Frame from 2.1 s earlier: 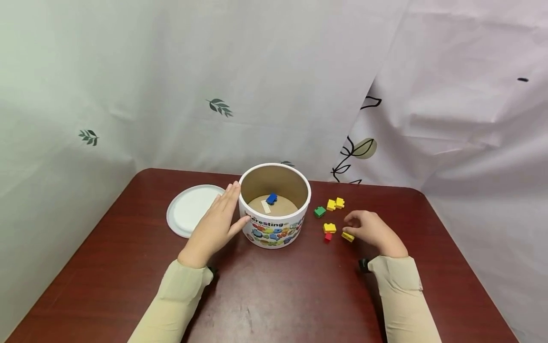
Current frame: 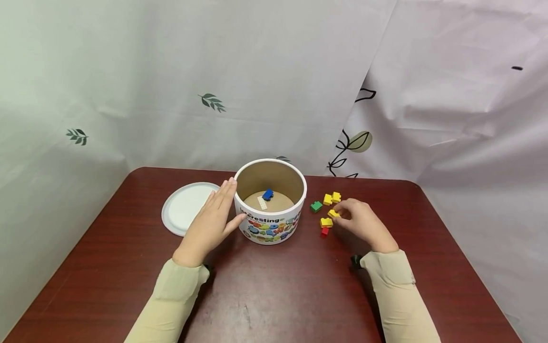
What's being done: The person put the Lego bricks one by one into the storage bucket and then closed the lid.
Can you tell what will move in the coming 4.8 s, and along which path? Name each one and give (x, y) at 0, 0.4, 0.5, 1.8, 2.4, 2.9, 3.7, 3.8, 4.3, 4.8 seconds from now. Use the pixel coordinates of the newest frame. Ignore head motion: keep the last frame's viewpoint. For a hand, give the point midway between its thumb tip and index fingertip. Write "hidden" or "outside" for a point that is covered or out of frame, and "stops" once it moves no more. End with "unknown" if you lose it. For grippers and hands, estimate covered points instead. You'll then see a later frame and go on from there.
yellow Lego brick: (333, 213) (326, 205) (325, 203) (284, 178) (284, 203) stops
right hand: (332, 218) (325, 210) (323, 207) (282, 181) (272, 178) (286, 178) (325, 214) (327, 220) (324, 233) (323, 236)

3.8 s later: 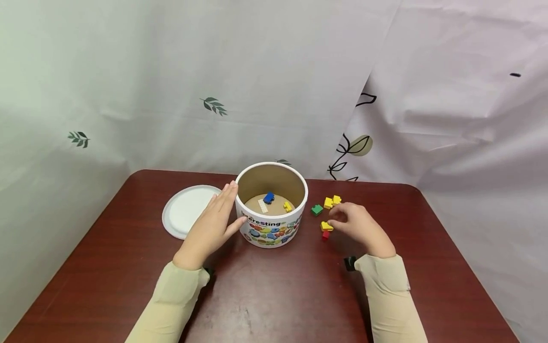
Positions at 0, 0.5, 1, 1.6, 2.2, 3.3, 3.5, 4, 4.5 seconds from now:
red Lego brick: (325, 234) (325, 233) (324, 234) (323, 231) (323, 208) (305, 186) (296, 183) (284, 184) (272, 212)
right hand: (328, 223) (325, 236) (323, 239) (322, 235) (320, 214) (302, 190) (294, 185) (283, 178) (296, 177)

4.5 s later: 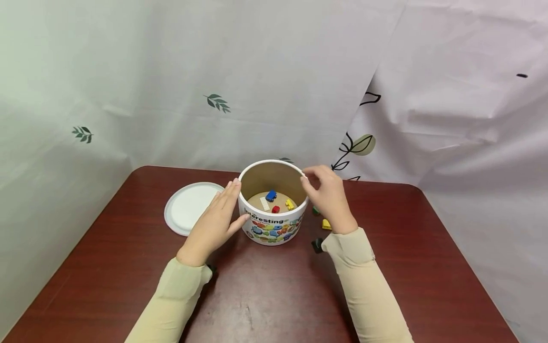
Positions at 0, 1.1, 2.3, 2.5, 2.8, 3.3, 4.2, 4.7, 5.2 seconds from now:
yellow Lego brick: (326, 224) (327, 224) (327, 218) (326, 214) (326, 208) (325, 197) (313, 185) (290, 176) (267, 180)
right hand: (299, 176) (329, 222) (326, 225) (324, 220) (324, 211) (323, 199) (311, 186) (286, 177) (263, 180)

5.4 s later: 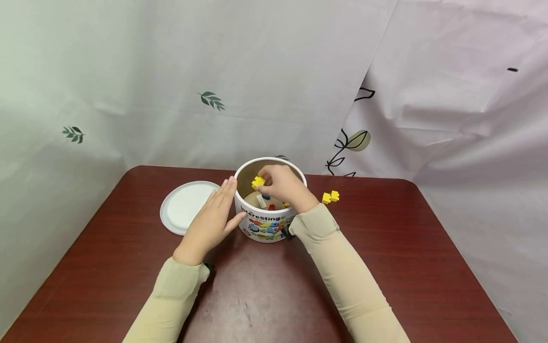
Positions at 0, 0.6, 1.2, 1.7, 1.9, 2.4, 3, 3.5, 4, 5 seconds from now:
yellow Lego brick: (258, 182) (250, 201) stops
green Lego brick: (314, 205) (314, 205) (314, 205) (314, 205) (313, 204) (315, 204) (316, 202) (317, 192) (319, 182) (287, 177)
right hand: (253, 182) (263, 174) (313, 176) (317, 198) (315, 203) (314, 207) (314, 205) (317, 195) (318, 184) (287, 183)

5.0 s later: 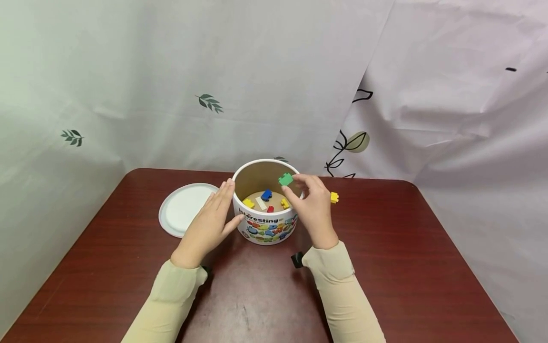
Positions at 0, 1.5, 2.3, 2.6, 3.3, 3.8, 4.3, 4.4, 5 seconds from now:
green Lego brick: (285, 179) (267, 202) stops
yellow Lego brick: (325, 198) (325, 198) (325, 199) (325, 198) (323, 199) (320, 200) (316, 193) (316, 191) (316, 175)
right hand: (285, 184) (327, 180) (327, 197) (324, 198) (322, 200) (319, 203) (317, 196) (317, 193) (316, 177)

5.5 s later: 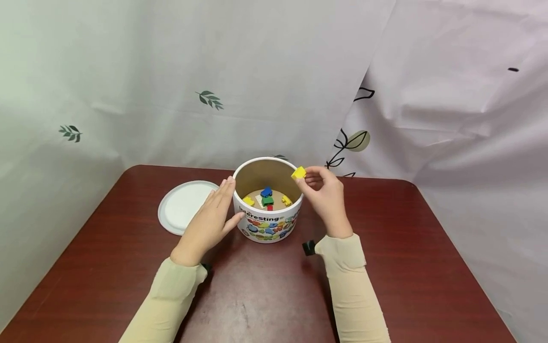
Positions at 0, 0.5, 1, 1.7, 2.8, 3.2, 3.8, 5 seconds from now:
yellow Lego brick: (299, 173) (274, 172) (276, 195) stops
yellow Lego brick: hidden (333, 196) (333, 196) hidden (334, 195) (334, 196) (334, 195) (331, 176)
right hand: (298, 176) (272, 175) (273, 174) (308, 164) (332, 194) (331, 196) (332, 196) (328, 175)

